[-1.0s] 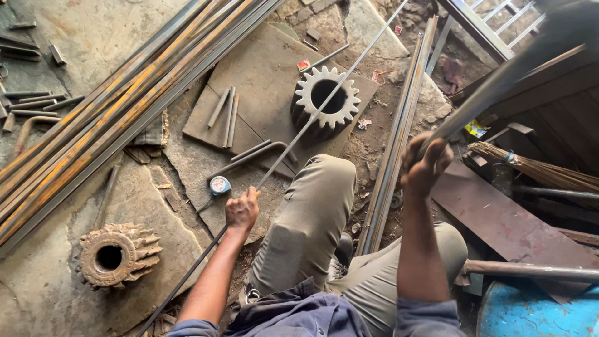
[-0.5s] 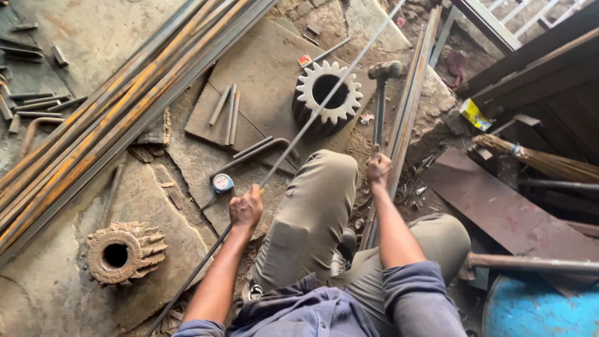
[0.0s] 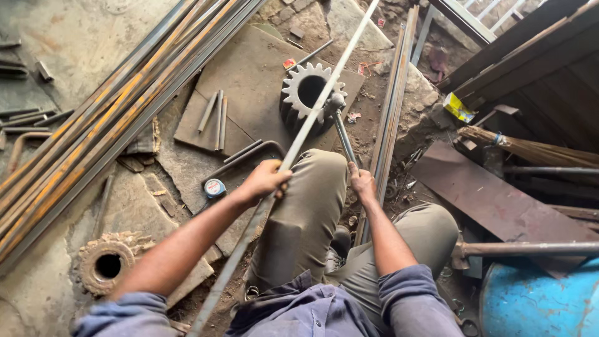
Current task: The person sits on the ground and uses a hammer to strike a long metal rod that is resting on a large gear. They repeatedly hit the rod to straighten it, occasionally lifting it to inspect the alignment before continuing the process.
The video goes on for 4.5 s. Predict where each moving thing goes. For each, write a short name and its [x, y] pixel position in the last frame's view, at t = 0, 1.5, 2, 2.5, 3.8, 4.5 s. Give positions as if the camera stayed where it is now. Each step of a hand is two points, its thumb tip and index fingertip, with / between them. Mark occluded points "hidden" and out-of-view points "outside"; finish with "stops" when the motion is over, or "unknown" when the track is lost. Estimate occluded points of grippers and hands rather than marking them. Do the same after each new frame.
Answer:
long flat metal rod: [298, 145] [313, 120] [325, 93] [330, 90] [556, 107] [353, 106]
ball-peen hammer with metal handle: [342, 131] [347, 137] [347, 135] [347, 134] [344, 133] [348, 141]
left hand: [291, 173]/[290, 179] [242, 258]/[233, 272] [292, 157]/[288, 133] [270, 189]/[264, 203] [557, 170]/[568, 132] [305, 187]/[308, 192]
right hand: [352, 164]/[354, 182] [356, 169]/[353, 189] [356, 167]/[355, 187] [354, 166]/[353, 187] [356, 179]/[356, 194] [356, 176]/[355, 191]

